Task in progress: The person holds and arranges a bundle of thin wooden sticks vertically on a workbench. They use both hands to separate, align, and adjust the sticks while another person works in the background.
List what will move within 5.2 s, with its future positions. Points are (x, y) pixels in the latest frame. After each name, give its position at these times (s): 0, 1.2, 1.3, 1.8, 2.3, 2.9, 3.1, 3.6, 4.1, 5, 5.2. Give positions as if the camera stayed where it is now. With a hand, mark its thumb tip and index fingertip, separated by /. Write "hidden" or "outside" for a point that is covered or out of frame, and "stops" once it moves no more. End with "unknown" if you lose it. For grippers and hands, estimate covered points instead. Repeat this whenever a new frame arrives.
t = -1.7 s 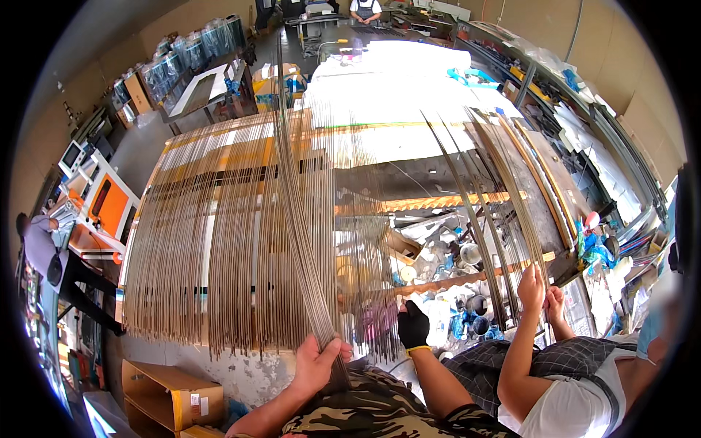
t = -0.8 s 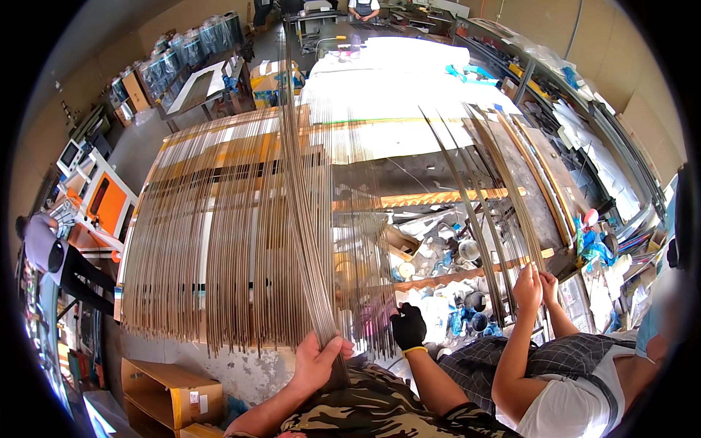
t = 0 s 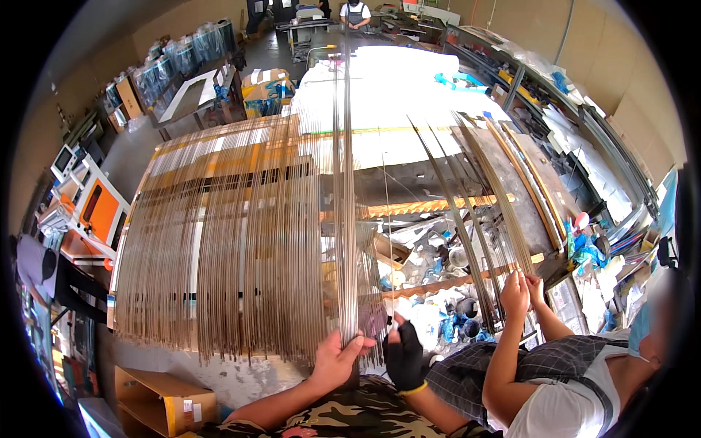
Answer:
bundle of thin wooden sticks: (346, 219) (315, 225) (316, 225) (319, 227) (319, 227) (318, 226) (316, 225) (321, 222) (316, 221) (294, 225) (297, 225)
single thin wooden stick: (389, 219) (371, 225) (371, 225) (373, 226) (373, 226) hidden hidden hidden hidden hidden hidden
left hand: (358, 339)/(361, 336) (341, 342)/(341, 339) (341, 342)/(341, 339) (342, 344)/(342, 340) (340, 344)/(342, 340) (341, 343)/(342, 340) (341, 340)/(342, 337) (346, 341)/(346, 337) (342, 345)/(342, 340) (330, 344)/(331, 339) (331, 344)/(332, 339)
right hand: (390, 332)/(388, 324) (387, 316)/(389, 313) (386, 316)/(388, 313) (387, 319)/(390, 318) (387, 322)/(391, 322) (375, 337)/(378, 333) (346, 366)/(349, 363) (350, 365)/(351, 364) (386, 317)/(387, 307) (392, 319)/(394, 310) (392, 319)/(394, 308)

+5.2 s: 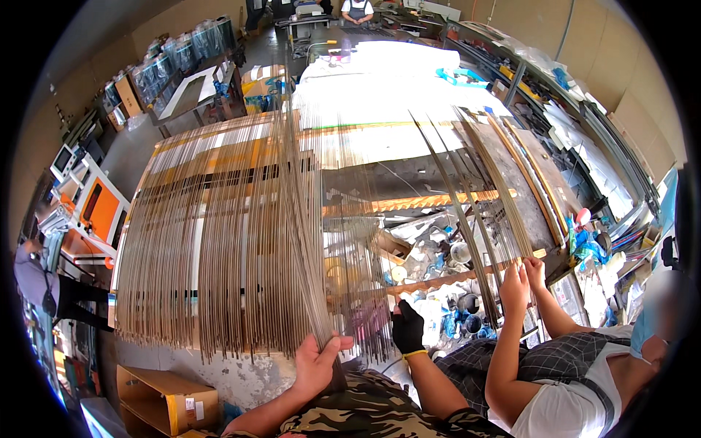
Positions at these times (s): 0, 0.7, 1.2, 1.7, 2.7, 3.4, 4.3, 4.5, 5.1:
single thin wooden stick: hidden hidden hidden hidden (336, 238) (377, 215) (378, 218) stops
right hand: (395, 315)/(397, 304) (393, 324)/(397, 314) (394, 317)/(395, 316) (393, 315)/(394, 315) (358, 356)/(357, 355) (398, 293)/(401, 283) (394, 312)/(396, 306) (393, 309)/(396, 303) (393, 316)/(398, 313)

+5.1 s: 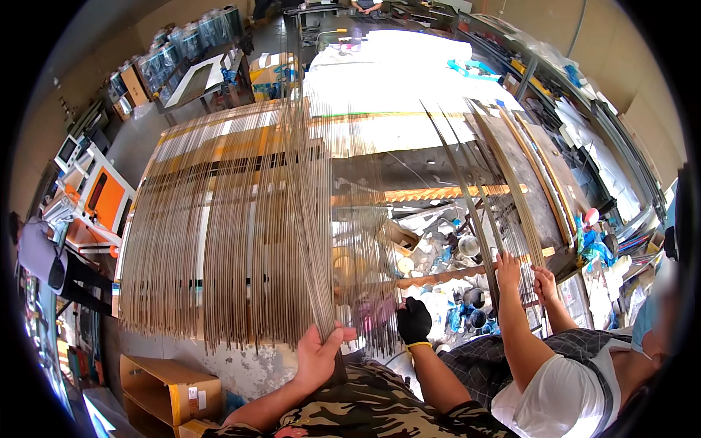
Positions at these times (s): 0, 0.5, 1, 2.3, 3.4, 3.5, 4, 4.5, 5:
bundle of thin wooden sticks: (303, 214) (304, 213) (321, 208) (301, 212) (302, 214) (303, 214) (305, 211) (314, 214) (299, 210)
single thin wooden stick: hidden hidden (347, 234) (386, 211) (387, 214) (388, 214) hidden hidden hidden
right hand: (401, 309)/(405, 306) (362, 341)/(364, 335) (374, 342)/(372, 339) (406, 313)/(406, 307) (402, 315)/(405, 311) (402, 314)/(406, 310) (345, 357)/(348, 352) (394, 316)/(394, 306) (414, 287)/(416, 278)

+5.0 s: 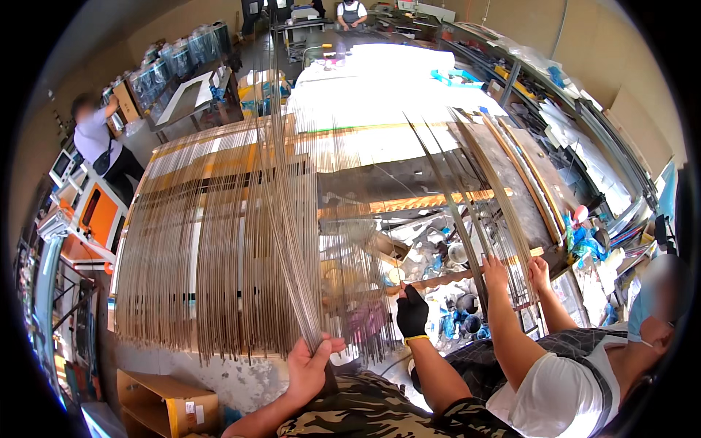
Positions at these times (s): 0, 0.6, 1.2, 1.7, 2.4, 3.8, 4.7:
right hand: (401, 294)/(403, 286) (397, 308)/(400, 300) (395, 310)/(396, 313) (393, 315)/(397, 318) (336, 368)/(342, 367) (398, 301)/(399, 297) (395, 308)/(399, 307)

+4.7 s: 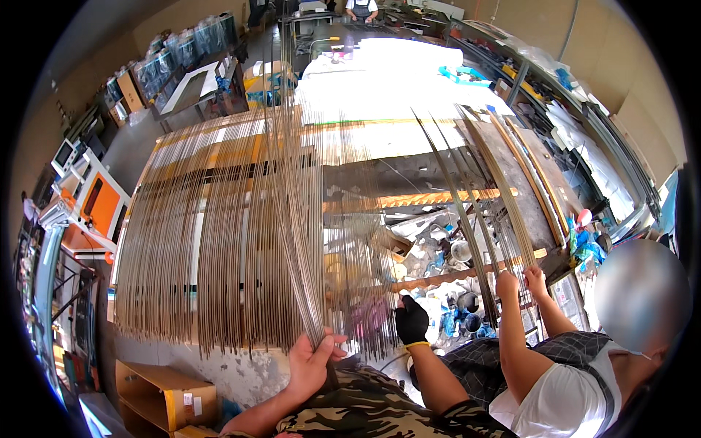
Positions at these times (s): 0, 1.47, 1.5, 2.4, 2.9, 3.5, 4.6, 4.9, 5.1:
bundle of thin wooden sticks: (292, 219) (294, 218) (294, 218) (310, 215) (304, 218) (286, 215) stops
right hand: (399, 305)/(402, 303) (353, 353)/(353, 345) (346, 357)/(346, 349) (345, 357)/(349, 356) (401, 305)/(398, 299) (404, 298)/(405, 291) (402, 309)/(404, 307) stops

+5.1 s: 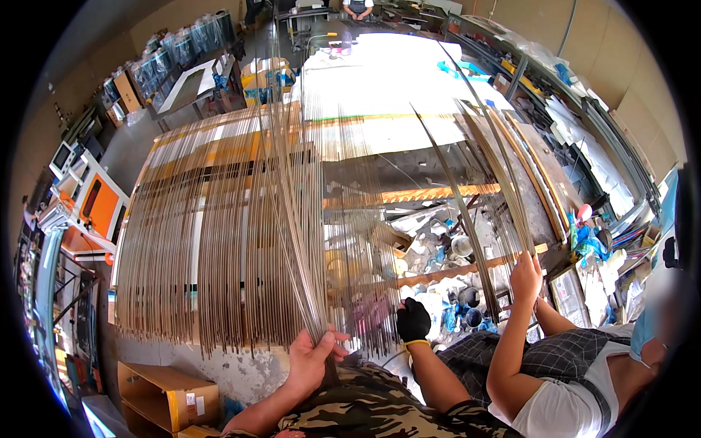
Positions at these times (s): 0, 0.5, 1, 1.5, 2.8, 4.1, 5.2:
bundle of thin wooden sticks: (289, 216) (290, 216) (303, 213) (313, 212) (303, 213) (308, 213) (309, 209)
single thin wooden stick: hidden hidden hidden (366, 213) (388, 212) hidden hidden
left hand: (330, 334)/(332, 328) (330, 335)/(332, 328) (336, 333)/(338, 327) stops
right hand: (401, 306)/(403, 306) (400, 308)/(403, 308) (341, 359)/(344, 354) (385, 324)/(384, 317) (405, 302)/(406, 298) (355, 353)/(358, 346) (418, 287)/(421, 280)

